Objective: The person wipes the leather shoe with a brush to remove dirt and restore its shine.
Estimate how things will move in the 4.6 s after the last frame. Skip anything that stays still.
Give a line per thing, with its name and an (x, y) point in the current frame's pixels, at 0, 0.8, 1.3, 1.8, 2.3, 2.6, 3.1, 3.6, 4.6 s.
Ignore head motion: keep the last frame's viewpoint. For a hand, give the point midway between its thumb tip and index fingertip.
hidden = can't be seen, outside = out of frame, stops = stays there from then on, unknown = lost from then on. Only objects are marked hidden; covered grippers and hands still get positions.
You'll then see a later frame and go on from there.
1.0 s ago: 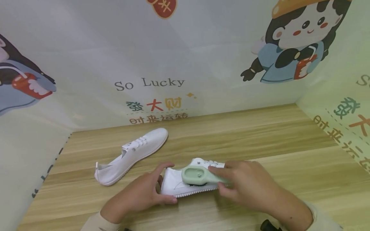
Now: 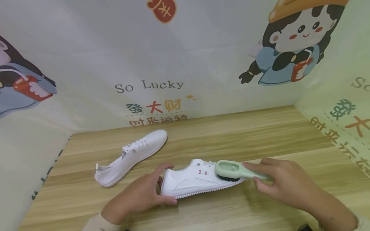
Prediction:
white leather shoe: (202, 179) (204, 179) (197, 186) (199, 190) (199, 169) (199, 168) (195, 184) (202, 190) (199, 190)
light green shoe brush: (238, 171) (245, 172) (218, 178) (203, 178) (190, 178) (193, 182) (217, 177) (203, 179) (206, 179)
right hand: (241, 169) (245, 169) (220, 172) (204, 174) (194, 176) (197, 176) (219, 172) (208, 175) (210, 175)

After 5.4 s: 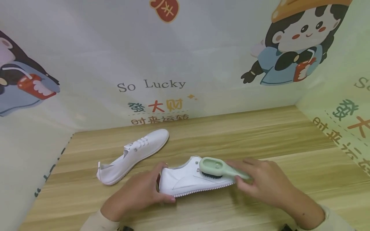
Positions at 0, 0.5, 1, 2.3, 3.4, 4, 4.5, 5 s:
light green shoe brush: (221, 169) (227, 162) (232, 167) (235, 172) (238, 168) (235, 174) (245, 162) (242, 165)
left hand: (168, 180) (163, 179) (166, 184) (168, 186) (166, 191) stops
right hand: (224, 167) (229, 164) (232, 170) (228, 173) (230, 169) (230, 176) (238, 163) (235, 165)

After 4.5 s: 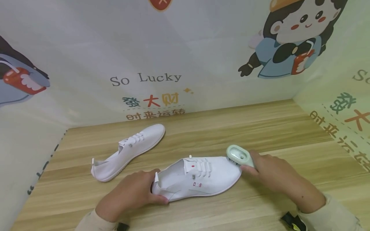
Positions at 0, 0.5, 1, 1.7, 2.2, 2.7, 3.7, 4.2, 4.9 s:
light green shoe brush: (242, 157) (238, 160) (233, 167) (230, 173) (235, 165) (240, 157) (235, 166) (229, 177) (234, 168)
right hand: (235, 158) (232, 160) (228, 170) (225, 175) (229, 168) (232, 159) (228, 169) (225, 180) (229, 171)

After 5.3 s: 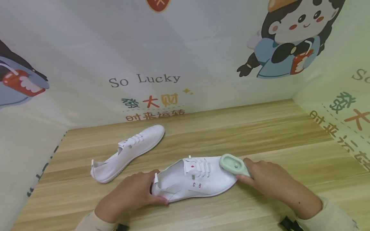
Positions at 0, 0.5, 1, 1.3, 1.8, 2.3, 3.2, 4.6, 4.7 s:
light green shoe brush: (235, 166) (238, 161) (235, 166) (232, 172) (230, 178) (237, 162) (235, 166) (242, 157) (242, 157)
right hand: (230, 169) (233, 163) (229, 167) (226, 174) (225, 179) (231, 163) (229, 169) (236, 161) (236, 160)

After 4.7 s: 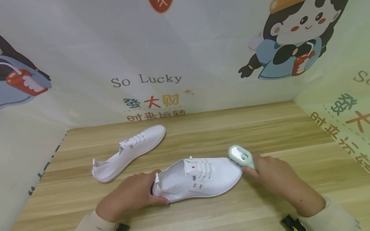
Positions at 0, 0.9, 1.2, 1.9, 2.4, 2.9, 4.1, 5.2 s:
white leather shoe: (197, 180) (197, 179) (197, 179) (198, 172) (198, 171) (200, 174) (199, 177) (203, 169)
light green shoe brush: (243, 158) (235, 170) (234, 174) (236, 162) (238, 156) (239, 155) (240, 157) (196, 185)
left hand: (163, 187) (165, 185) (166, 186) (163, 177) (160, 170) (159, 171) (164, 164) (170, 165)
right hand: (237, 161) (229, 173) (228, 177) (229, 165) (231, 159) (232, 159) (231, 158) (194, 178)

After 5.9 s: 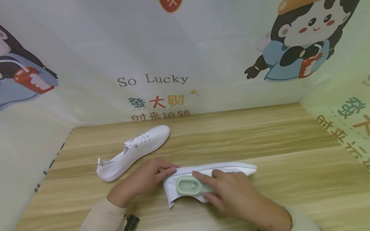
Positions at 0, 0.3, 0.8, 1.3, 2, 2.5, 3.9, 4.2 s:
white leather shoe: (207, 171) (198, 170) (200, 181) (205, 180) (195, 182) (208, 172) (197, 181) (203, 181)
light green shoe brush: (196, 187) (211, 181) (229, 176) (242, 175) (217, 177) (196, 187) (221, 179) (231, 179)
right hand: (193, 180) (206, 175) (225, 171) (238, 172) (215, 173) (196, 181) (217, 175) (229, 176)

